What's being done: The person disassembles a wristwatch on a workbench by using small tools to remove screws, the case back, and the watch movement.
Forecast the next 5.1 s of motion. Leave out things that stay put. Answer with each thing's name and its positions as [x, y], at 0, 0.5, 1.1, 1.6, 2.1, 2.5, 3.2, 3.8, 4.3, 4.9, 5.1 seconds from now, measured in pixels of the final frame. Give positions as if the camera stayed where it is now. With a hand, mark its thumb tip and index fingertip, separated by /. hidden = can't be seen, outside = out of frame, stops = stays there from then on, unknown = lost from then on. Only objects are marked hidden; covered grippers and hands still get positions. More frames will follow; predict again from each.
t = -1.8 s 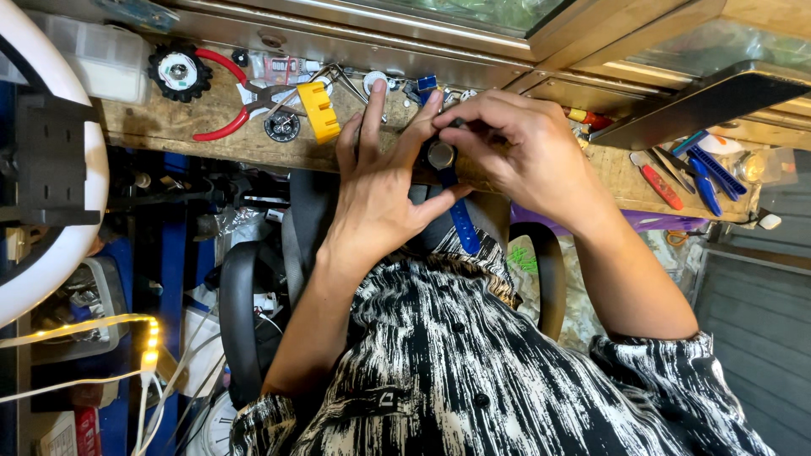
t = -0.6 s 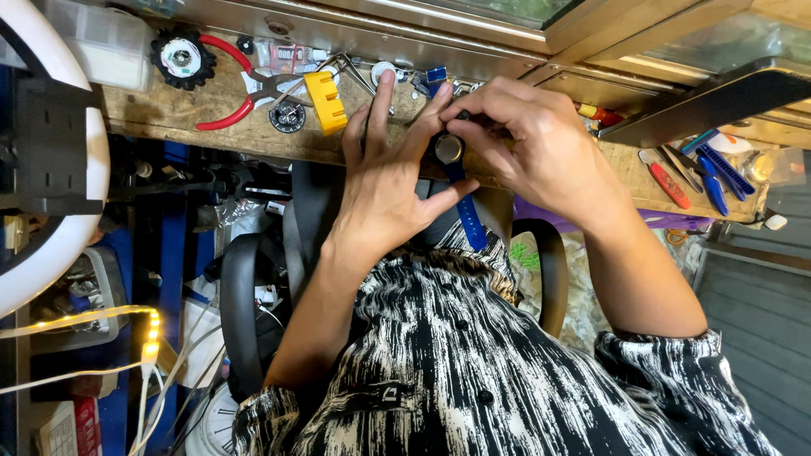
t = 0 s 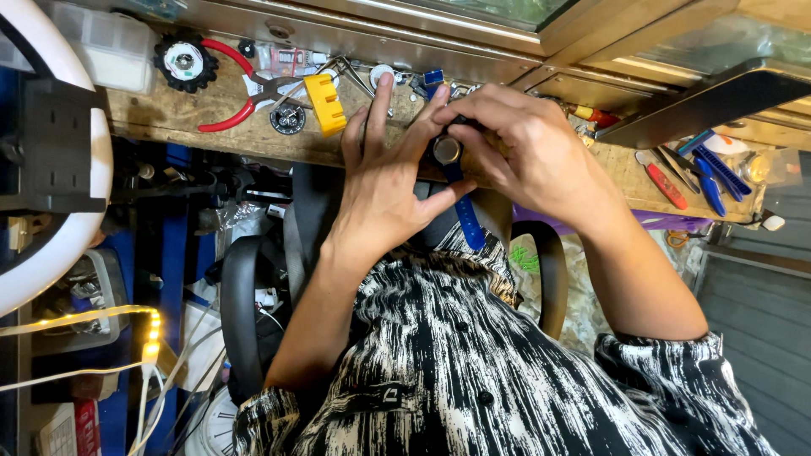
left hand: [473, 185]/[449, 104] [474, 186]/[450, 104] [474, 189]/[449, 97] [473, 187]/[448, 95] [478, 189]/[437, 93] [478, 188]/[450, 97] [478, 188]/[447, 96] [477, 188]/[447, 95] stops
right hand: [452, 133]/[436, 115] [476, 144]/[439, 108] [464, 137]/[448, 102] [462, 153]/[448, 135] [460, 143]/[459, 121] [458, 133]/[467, 125] [455, 132]/[461, 121] [459, 136]/[463, 126] [453, 162]/[445, 108] [461, 141]/[448, 102] [459, 147]/[447, 117]

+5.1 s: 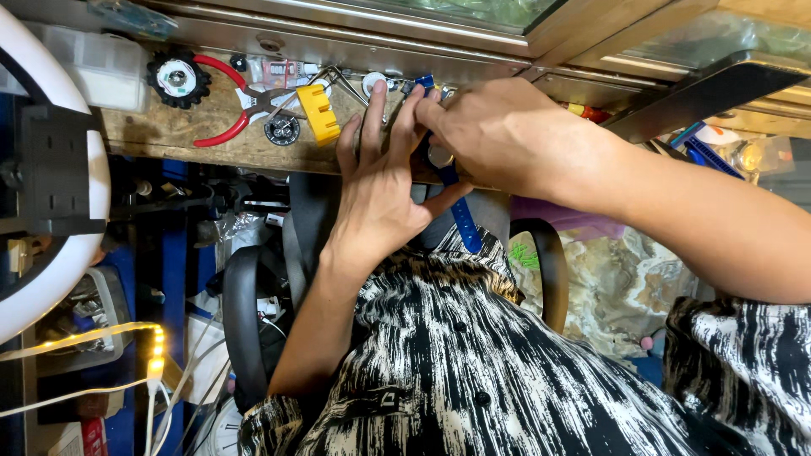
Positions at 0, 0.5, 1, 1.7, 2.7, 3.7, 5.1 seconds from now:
left hand: [471, 187]/[427, 96] [471, 186]/[424, 93] [468, 189]/[426, 96] [467, 186]/[438, 99] [467, 189]/[420, 93] [469, 190]/[420, 93] [471, 185]/[447, 92]
right hand: [449, 148]/[435, 118] [449, 154]/[433, 129] [439, 147]/[426, 108] [440, 139]/[465, 112] [448, 138]/[433, 124] [465, 136]/[429, 128] [447, 147]/[454, 136]

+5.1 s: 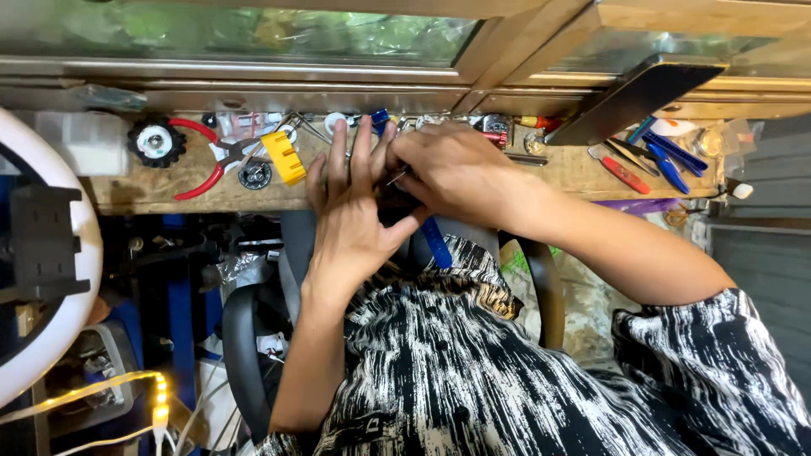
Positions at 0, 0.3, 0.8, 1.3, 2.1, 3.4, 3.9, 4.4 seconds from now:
small black precision screwdriver: [399, 175] [397, 183] [408, 190] [404, 188] [407, 182] [459, 146] [445, 158] [430, 172]
left hand: [429, 209]/[392, 129] [432, 211]/[390, 129] [432, 212]/[390, 129] [430, 214]/[392, 129] [432, 211]/[382, 127] [434, 210]/[412, 159] [435, 209]/[411, 177] [432, 209]/[413, 165]
right hand: [400, 178]/[404, 167] [406, 169]/[415, 171] [426, 168]/[425, 181] [442, 160]/[428, 177] [405, 171]/[408, 155] [461, 163]/[466, 129] [447, 181]/[459, 165] [440, 174]/[428, 160]

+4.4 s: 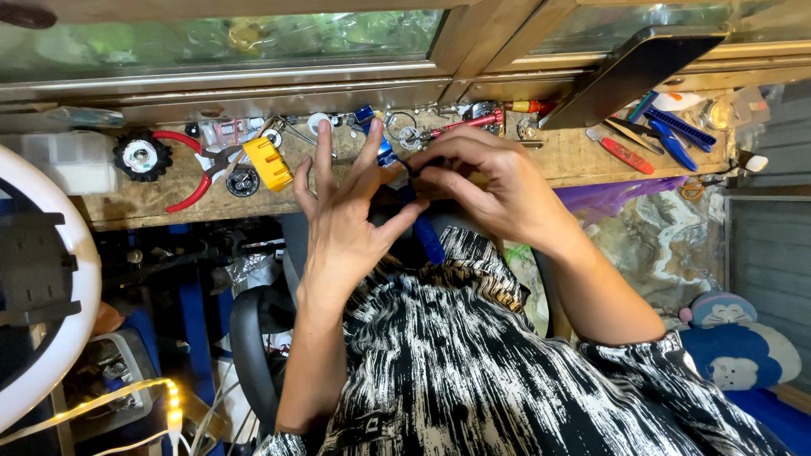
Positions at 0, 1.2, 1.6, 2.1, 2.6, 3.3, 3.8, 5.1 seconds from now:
small black precision screwdriver: [416, 172] hidden hidden hidden hidden hidden hidden [399, 185]
left hand: [424, 207]/[402, 162] [416, 208]/[404, 173] [404, 215]/[399, 167] [401, 213]/[396, 149] [399, 214]/[400, 160] [403, 218]/[403, 171] [404, 213]/[391, 140] [402, 218]/[401, 171]
right hand: [426, 174]/[413, 160] [401, 180]/[405, 194] [394, 192]/[385, 171] [399, 189]/[388, 173] [400, 197]/[391, 177] [405, 193]/[392, 172] [400, 201]/[383, 174] [399, 197]/[394, 175]

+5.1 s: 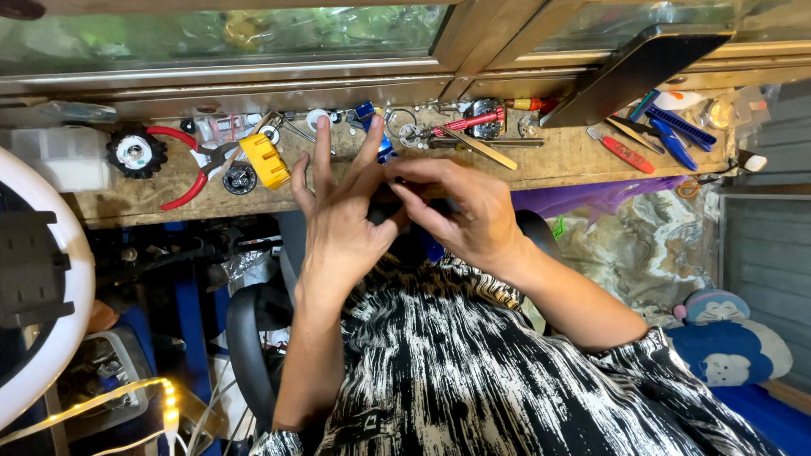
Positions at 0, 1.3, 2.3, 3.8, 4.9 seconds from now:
small black precision screwdriver: [399, 180] hidden hidden hidden [442, 160]
left hand: [401, 214]/[401, 167] [411, 210]/[400, 173] [410, 211]/[401, 172] [420, 213]/[397, 145] [425, 216]/[389, 145]
right hand: [399, 192]/[394, 170] [400, 196]/[393, 180] [405, 192]/[395, 184] [402, 195]/[413, 199] [434, 176]/[431, 167]

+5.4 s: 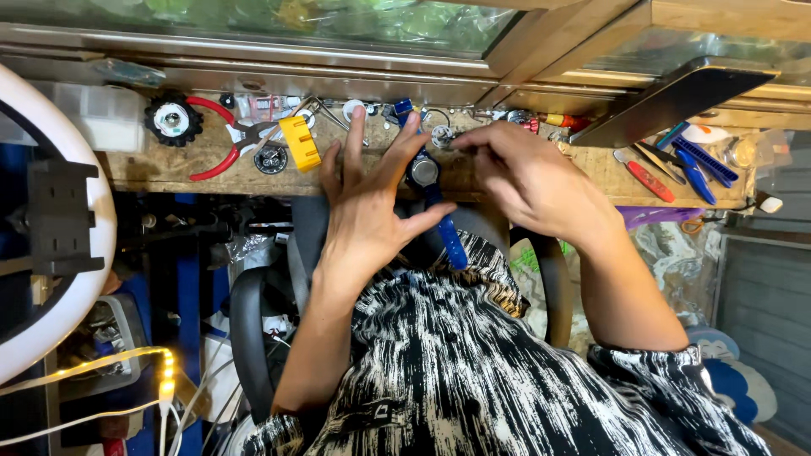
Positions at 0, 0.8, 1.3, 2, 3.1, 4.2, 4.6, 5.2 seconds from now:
small black precision screwdriver: [459, 139] [465, 176] [470, 188] [466, 189] [454, 193] [455, 169] [448, 167] [439, 170]
right hand: [486, 162]/[459, 145] [472, 179]/[480, 172] [466, 195]/[474, 183] [466, 193]/[461, 185] [447, 202]/[450, 188] [449, 176]/[444, 142] [439, 175]/[439, 162] [430, 179]/[432, 168]

